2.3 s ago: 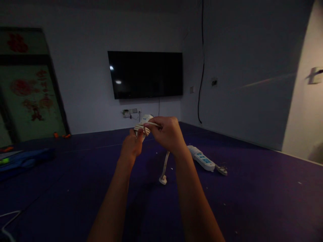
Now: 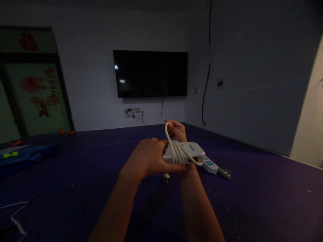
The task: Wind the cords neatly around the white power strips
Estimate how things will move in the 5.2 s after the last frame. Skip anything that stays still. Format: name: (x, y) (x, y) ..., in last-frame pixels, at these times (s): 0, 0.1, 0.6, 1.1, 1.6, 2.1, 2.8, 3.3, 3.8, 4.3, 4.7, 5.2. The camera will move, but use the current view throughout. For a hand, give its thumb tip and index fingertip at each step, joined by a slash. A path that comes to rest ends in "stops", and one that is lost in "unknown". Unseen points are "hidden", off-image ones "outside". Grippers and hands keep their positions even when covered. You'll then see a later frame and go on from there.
white Philips power strip with cord: (178, 153) (179, 152) (168, 143) (151, 128) (125, 120) (125, 120) (129, 118) (136, 120) (142, 115) (143, 118) (138, 121) (122, 120)
left hand: (184, 168)/(166, 158) (184, 169)/(165, 154) (173, 161)/(159, 128) (157, 143)/(144, 119) (117, 114)/(134, 119) (122, 116)/(131, 126) (138, 123)/(126, 118) unknown
right hand: (166, 124)/(164, 122) (164, 124)/(163, 122) (159, 123)/(157, 124) (153, 127)/(154, 128) (145, 127)/(146, 135) (136, 130)/(135, 133) (136, 135)/(133, 136) (133, 123)/(139, 134) (144, 116)/(147, 130) (148, 118)/(150, 128) (143, 122)/(146, 132) (142, 132)/(143, 136)

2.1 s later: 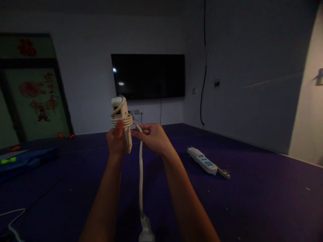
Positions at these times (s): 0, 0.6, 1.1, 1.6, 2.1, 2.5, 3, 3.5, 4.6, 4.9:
white Philips power strip with cord: (123, 123) (127, 121) (133, 123) (140, 118) (140, 121) (136, 123) (119, 123) (124, 125) (143, 136) (148, 145)
left hand: (119, 120)/(129, 129) (136, 126)/(124, 121) unknown
right hand: (133, 133)/(132, 136) (134, 138)/(130, 139) (131, 126)/(137, 137) (141, 119)/(145, 132) (145, 120)/(147, 131) (140, 124)/(143, 134) (140, 135)/(141, 138) (139, 136)/(143, 144) (148, 143)/(147, 150) (148, 141)/(145, 143)

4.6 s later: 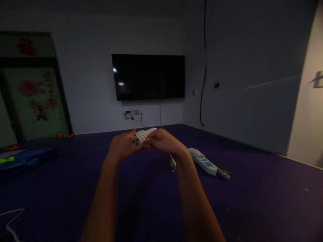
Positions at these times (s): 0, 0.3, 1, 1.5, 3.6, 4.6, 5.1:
white Philips power strip with cord: (143, 136) (149, 146) (160, 160) (169, 152) (150, 139) (133, 124) (133, 124)
left hand: (148, 145)/(134, 129) (152, 157)/(141, 142) (163, 177)/(148, 159) (170, 165)/(158, 159) (149, 140)/(140, 128) (133, 124)/(122, 121) (134, 124)/(125, 121)
right hand: (148, 143)/(147, 151) (148, 141)/(146, 143) (151, 145)/(158, 143) (157, 132)/(158, 139) (147, 133)/(145, 130) (139, 129)/(139, 121) (142, 125)/(147, 117)

